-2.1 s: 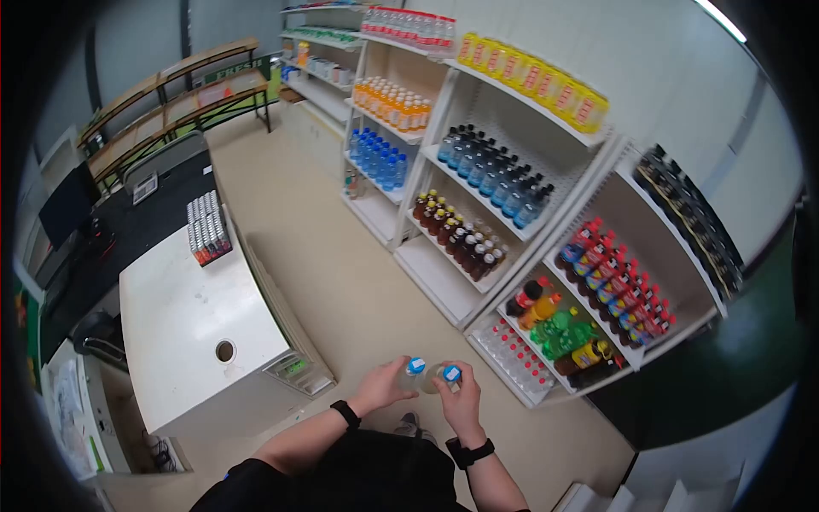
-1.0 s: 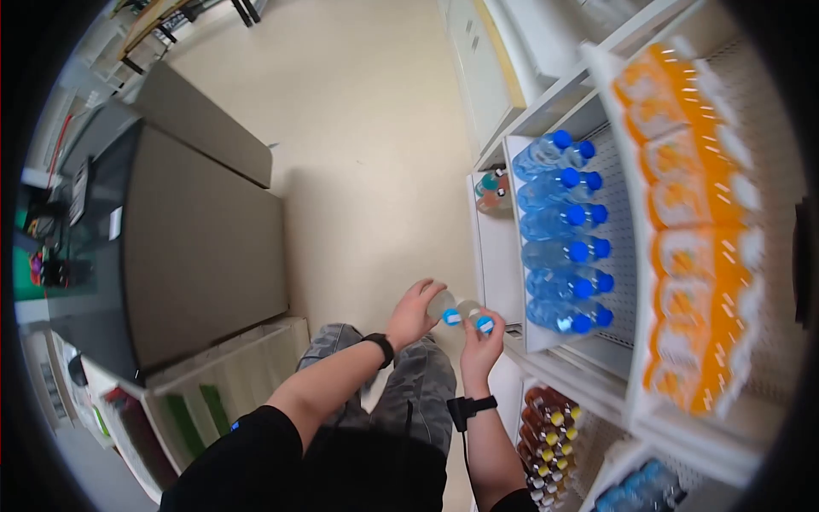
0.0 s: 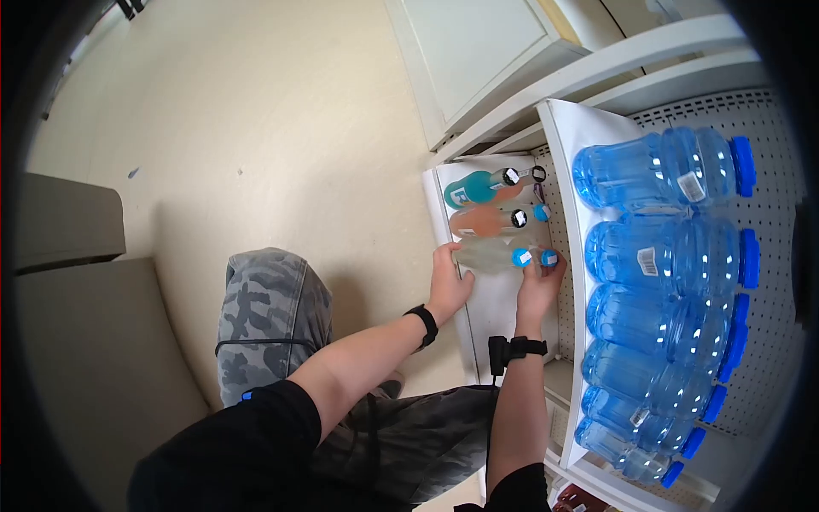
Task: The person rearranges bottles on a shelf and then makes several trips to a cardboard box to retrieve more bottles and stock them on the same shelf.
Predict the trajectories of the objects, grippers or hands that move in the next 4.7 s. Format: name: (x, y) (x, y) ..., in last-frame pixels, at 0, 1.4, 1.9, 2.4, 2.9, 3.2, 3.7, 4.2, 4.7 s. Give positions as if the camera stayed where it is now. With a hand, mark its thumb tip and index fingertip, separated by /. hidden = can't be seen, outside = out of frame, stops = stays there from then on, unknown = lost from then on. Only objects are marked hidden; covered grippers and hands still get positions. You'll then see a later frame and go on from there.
left hand: (471, 272)/(460, 247) (437, 327)/(413, 281) unknown
right hand: (526, 258)/(548, 248) (499, 408)/(520, 390) outside/(516, 504) outside outside outside unknown

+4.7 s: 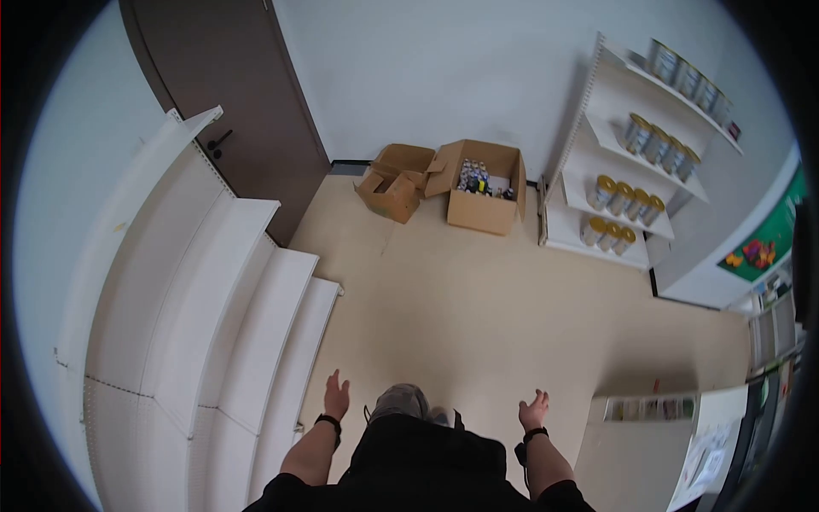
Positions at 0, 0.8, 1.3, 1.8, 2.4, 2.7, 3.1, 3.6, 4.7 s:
orange soda bottle: hidden (485, 206) (485, 206) (485, 190) (474, 187) (473, 188) (476, 159) (507, 138) (479, 484)
orange soda bottle: hidden (495, 206) (495, 206) (495, 206) (498, 205) (499, 209) (504, 176) (507, 147) (452, 495)
left hand: (347, 383)/(336, 371) (440, 171)/(437, 171) (471, 172)/(471, 173) (474, 187)/(477, 184) (476, 181)/(474, 178) (475, 183)/(473, 181) (480, 153)/(479, 150) (498, 125)/(515, 127) (472, 476)/(487, 498)
right hand: (521, 406)/(539, 392) (512, 214)/(521, 212) (488, 194)/(488, 190) (485, 185)/(489, 184) (492, 207)/(501, 208) (492, 211)/(502, 211) (497, 173)/(508, 177) (496, 139)/(514, 147) (456, 480)/(448, 507)

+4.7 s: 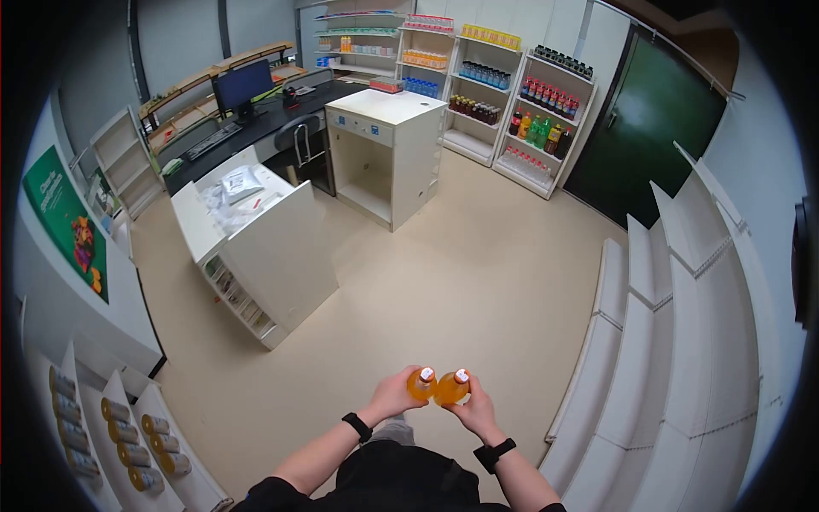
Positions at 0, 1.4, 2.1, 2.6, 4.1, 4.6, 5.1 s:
orange soda bottle: (421, 384) (497, 108) (441, 86) (412, 105) (411, 119) stops
orange soda bottle: (452, 388) (507, 106) (448, 84) (416, 105) stops
left hand: (427, 403)/(422, 371) (500, 112)/(496, 107) (445, 90)/(438, 88) (413, 109)/(409, 107) (410, 123)/(408, 125) stops
right hand: (443, 405)/(461, 379) (505, 116)/(509, 111) (449, 91)/(447, 88) (417, 113)/(417, 111) stops

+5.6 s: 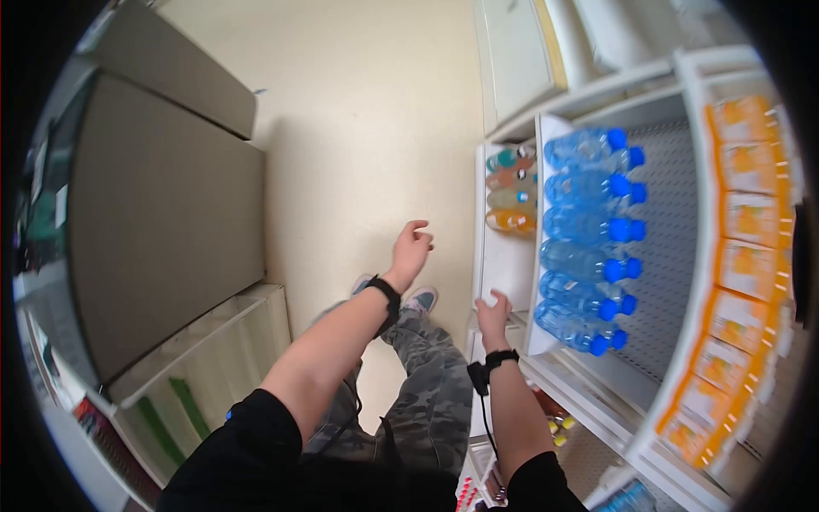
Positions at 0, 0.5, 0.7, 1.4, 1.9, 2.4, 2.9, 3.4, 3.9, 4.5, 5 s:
left hand: (429, 236)/(426, 224) (234, 463)/(230, 448) (281, 505)/(275, 495) outside outside outside (161, 511)/(161, 511) (148, 491)/(152, 491) (102, 458)/(104, 456) (98, 425)/(98, 423) (99, 425)/(97, 422)
right hand: (477, 301)/(493, 292) (458, 401)/(469, 383) (391, 429)/(394, 413) outside (205, 510)/(195, 502) (162, 498)/(153, 492) (133, 467)/(126, 460) (110, 451)/(106, 445) (92, 428)/(91, 423) (100, 416)/(99, 412) (95, 422)/(94, 420)

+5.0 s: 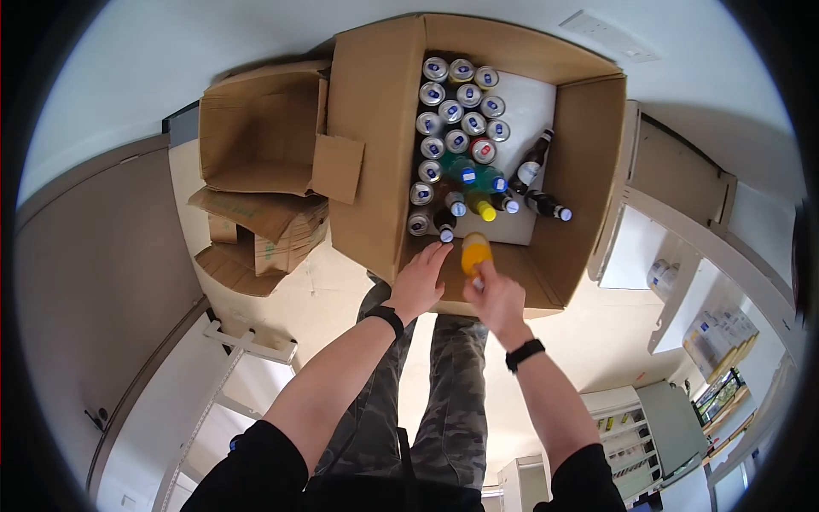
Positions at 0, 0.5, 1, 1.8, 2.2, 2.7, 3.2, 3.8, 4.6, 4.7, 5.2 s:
orange soda bottle: (476, 256) (439, 282) (411, 290) outside outside outside outside outside outside outside outside
brown glass bottle with white cap: (453, 201) (453, 201) (454, 202) outside outside outside outside outside outside outside outside
left hand: (442, 280)/(449, 250) (443, 291)/(438, 257) (411, 288)/(414, 265) outside outside outside outside outside outside outside outside
right hand: (474, 285)/(481, 272) (489, 245)/(488, 236) (456, 232)/(440, 212) outside outside outside outside outside outside outside outside

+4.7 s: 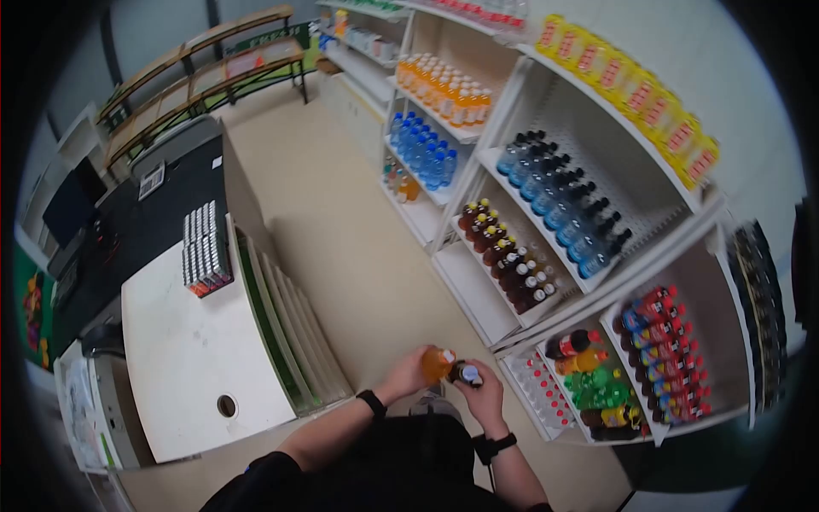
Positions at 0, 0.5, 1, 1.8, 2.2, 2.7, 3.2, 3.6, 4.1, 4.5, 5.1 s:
orange soda bottle: (435, 364) (387, 176) (388, 165) (405, 183) (401, 184) (408, 184) (409, 181) (409, 181) (409, 181) hidden hidden
brown glass bottle with white cap: (463, 372) (410, 209) (404, 197) (417, 204) (421, 201) (422, 208) (411, 199) stops
left hand: (438, 383)/(435, 353) (395, 217)/(386, 202) (393, 194)/(392, 185) (410, 204)/(407, 194) (406, 206)/(402, 197) (415, 204)/(411, 195) (404, 209)/(404, 207) (404, 206)/(405, 205) (397, 209)/(394, 206) (346, 178)/(344, 175) (317, 299)/(312, 299)
right hand: (457, 382)/(469, 361) (409, 218)/(412, 204) (402, 204)/(408, 196) (416, 207)/(423, 202) (419, 204)/(426, 200) (421, 210)/(426, 207) (408, 202)/(413, 199) (407, 203)/(416, 199) (409, 208)/(417, 206) (400, 186)/(405, 183) (386, 233)/(385, 226)

